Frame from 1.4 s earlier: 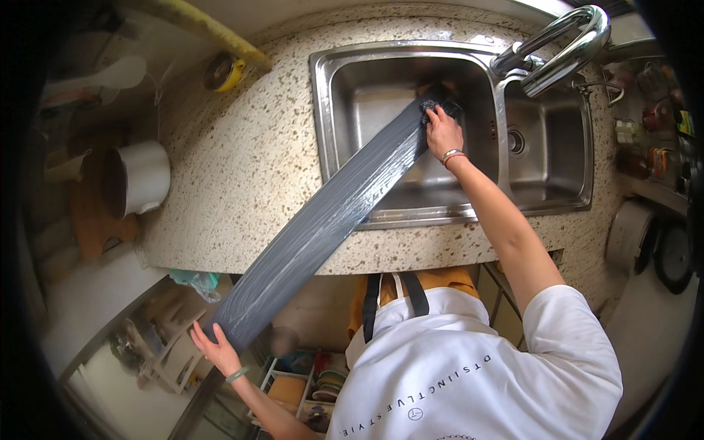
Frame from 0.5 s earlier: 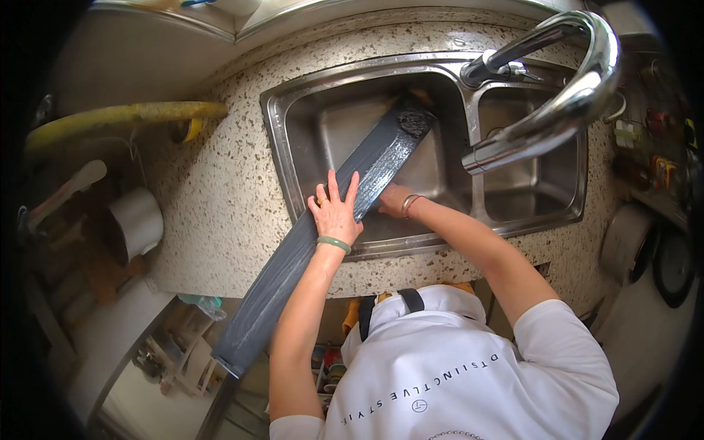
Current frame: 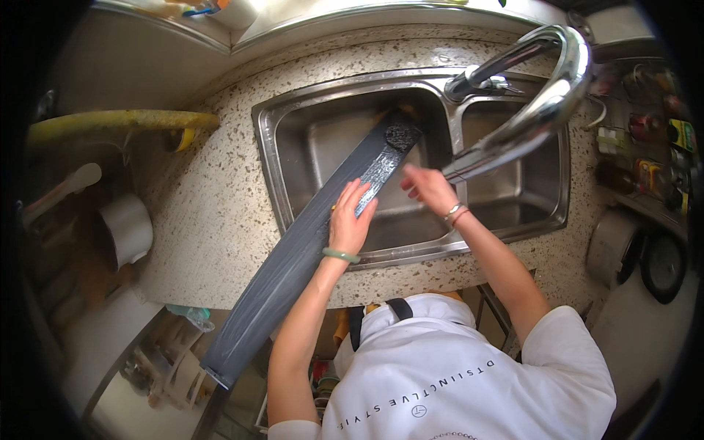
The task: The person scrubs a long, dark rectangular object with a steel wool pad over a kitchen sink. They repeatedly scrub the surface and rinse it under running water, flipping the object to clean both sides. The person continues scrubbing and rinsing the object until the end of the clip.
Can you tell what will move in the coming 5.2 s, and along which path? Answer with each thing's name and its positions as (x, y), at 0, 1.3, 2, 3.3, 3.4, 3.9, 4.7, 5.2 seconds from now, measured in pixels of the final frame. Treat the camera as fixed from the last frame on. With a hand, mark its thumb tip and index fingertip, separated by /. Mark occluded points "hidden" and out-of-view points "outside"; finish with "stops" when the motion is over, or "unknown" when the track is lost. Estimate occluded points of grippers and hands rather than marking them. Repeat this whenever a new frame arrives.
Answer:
long dark rectangular tray: (301, 242) (294, 258) stops
left hand: (375, 201)/(366, 178) (409, 142)/(389, 117) (403, 136)/(387, 116) (386, 165)/(383, 148) (386, 174)/(379, 149) (383, 204)/(375, 174) (418, 176)/(404, 141) (402, 176)/(405, 152)
right hand: (414, 173)/(410, 185) (411, 127)/(384, 117) (406, 113)/(383, 107) (357, 158)/(356, 163) (354, 155)/(349, 165) (360, 159)/(360, 187) (412, 128)/(377, 127) (382, 149)/(382, 159)

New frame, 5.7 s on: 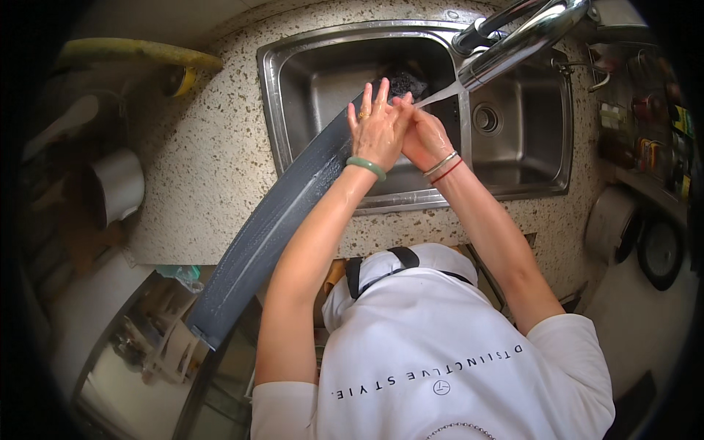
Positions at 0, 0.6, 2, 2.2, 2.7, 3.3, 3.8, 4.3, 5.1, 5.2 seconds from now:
long dark rectangular tray: (288, 201) (288, 201) (288, 201) (288, 201) (288, 201) (292, 182) stops
steel wool pad: (403, 87) (403, 87) (403, 87) (403, 87) (403, 87) (400, 88) (380, 105) (364, 117) (387, 101) (361, 131)
left hand: (408, 113)/(407, 93) (368, 180)/(375, 158) (403, 278)/(401, 280) (404, 268)/(401, 266) (417, 122)/(411, 89) (361, 175)/(341, 123) (357, 171)/(345, 118) (358, 171)/(351, 116) (359, 168)/(352, 113) (360, 166)/(353, 112)
right hand: (404, 95)/(389, 99) (417, 126)/(415, 115) (408, 133)/(407, 129) (409, 130)/(408, 129) (395, 101)/(393, 96) (393, 104)/(392, 86) (378, 126)/(372, 109) (371, 138)/(362, 117) (388, 118)/(380, 102) (365, 148)/(357, 127)

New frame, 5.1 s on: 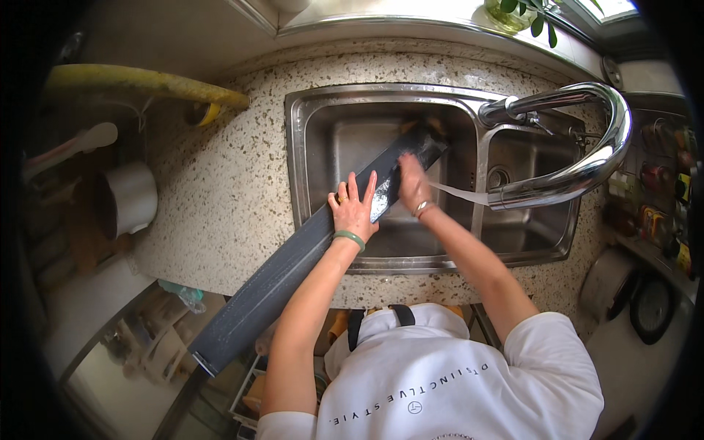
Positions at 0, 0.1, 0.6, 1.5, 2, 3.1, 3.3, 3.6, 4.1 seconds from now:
steel wool pad: (407, 161) (379, 191) (431, 140) (426, 139) (374, 173) (350, 224) (387, 190) (430, 145) (357, 212)
left hand: (372, 223)/(372, 171) (373, 221)/(373, 171) (372, 225)/(372, 173) (375, 224)/(371, 171) (349, 247)/(341, 196) (337, 234)/(340, 195) (351, 243)/(341, 194) (354, 243)/(343, 194) (344, 233)/(350, 189)
right hand: (405, 175)/(400, 158) (380, 205)/(375, 185) (426, 153)/(425, 141) (421, 158)/(420, 133) (371, 185)/(371, 170) (341, 237)/(343, 230) (382, 198)/(386, 191) (431, 154)/(427, 141) (353, 226)/(355, 216)

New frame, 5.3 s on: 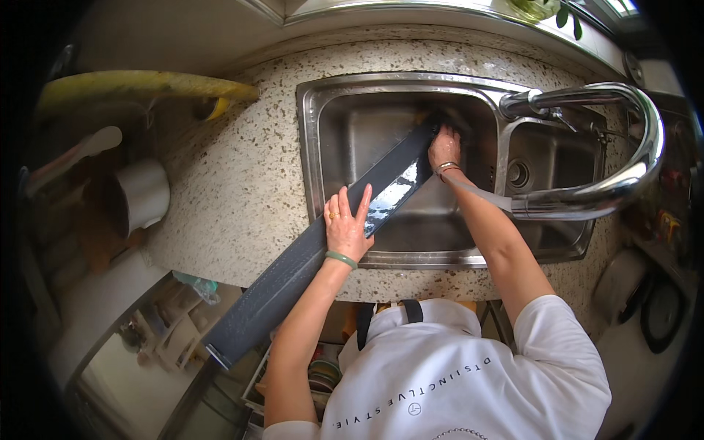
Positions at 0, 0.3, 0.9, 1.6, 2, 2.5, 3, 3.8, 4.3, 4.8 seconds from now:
long dark rectangular tray: (321, 240) (322, 239) (313, 252) (312, 251) (306, 237) (309, 234) (323, 231) (319, 242) (321, 241) (311, 247)
steel wool pad: (443, 132) (384, 167) (402, 160) (420, 161) (333, 221) (429, 155) (363, 195) (397, 156) (365, 205) (388, 159)
left hand: (369, 233)/(369, 184) (370, 234)/(368, 185) (313, 293)/(279, 244) (316, 280)/(301, 235) (300, 265)/(301, 230) (300, 267)/(298, 231) (322, 265)/(328, 218) (336, 273)/(318, 226) (329, 268)/(320, 220) (300, 292)/(293, 242)
right hand: (438, 142)/(442, 126) (384, 183)/(383, 160) (407, 169)/(405, 152) (418, 161)/(419, 157) (335, 230)/(339, 217) (431, 149)/(436, 150) (359, 213)/(361, 191) (397, 166)/(399, 147) (371, 216)/(367, 207) (391, 167)/(385, 150)

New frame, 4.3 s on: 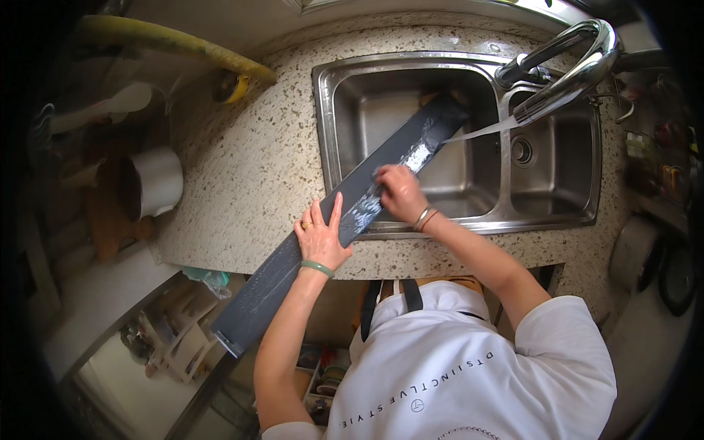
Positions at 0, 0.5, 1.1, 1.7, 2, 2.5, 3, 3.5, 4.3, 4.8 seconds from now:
long dark rectangular tray: (338, 216) (328, 222) (322, 215) (323, 216) (346, 218) (358, 216) (351, 210) (364, 206) (348, 197) (348, 199)
steel wool pad: (381, 180) (400, 140) (352, 188) (443, 150) (415, 157) (427, 112) (359, 162) (412, 134) (422, 120) (445, 111)
left hand: (346, 246)/(338, 193) (316, 270)/(311, 213) (315, 257)/(317, 199) (328, 252)/(329, 192) (329, 252)/(329, 218) (320, 225)/(352, 255) (314, 206)/(353, 248) (331, 196)/(372, 239) (359, 162)/(354, 152) (407, 182)/(393, 137)
right hand: (387, 192)/(383, 181) (404, 148)/(397, 131) (360, 195)/(359, 180) (441, 153)/(447, 148) (418, 165)/(419, 153) (431, 119)/(426, 109) (370, 186)/(355, 169) (419, 149)/(414, 134) (426, 131)/(424, 114) (440, 118)/(442, 103)

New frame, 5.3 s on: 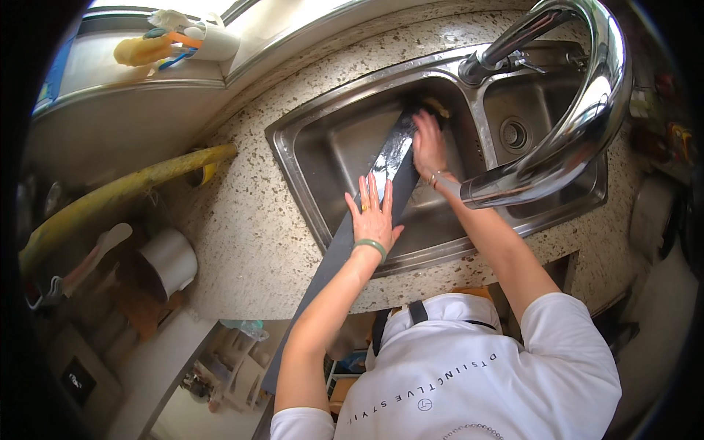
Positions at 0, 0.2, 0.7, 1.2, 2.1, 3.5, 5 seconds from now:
long dark rectangular tray: (347, 240) (345, 240) (345, 245) (345, 246) (344, 247) (347, 255) (306, 283)
steel wool pad: (420, 121) (391, 152) (417, 110) (411, 119) (403, 133) (361, 216) (404, 144)
left hand: (399, 227)/(385, 179) (398, 218)/(373, 175) (406, 211)/(381, 164) (401, 219)/(375, 170) (400, 222)/(369, 176) (365, 283)/(342, 239) (320, 312)/(305, 248)
right hand: (417, 135)/(415, 117) (392, 164)/(388, 148) (413, 115)/(412, 102) (406, 125)/(407, 111) (405, 146)/(402, 130) (370, 221)/(359, 210) (348, 240)/(319, 239)

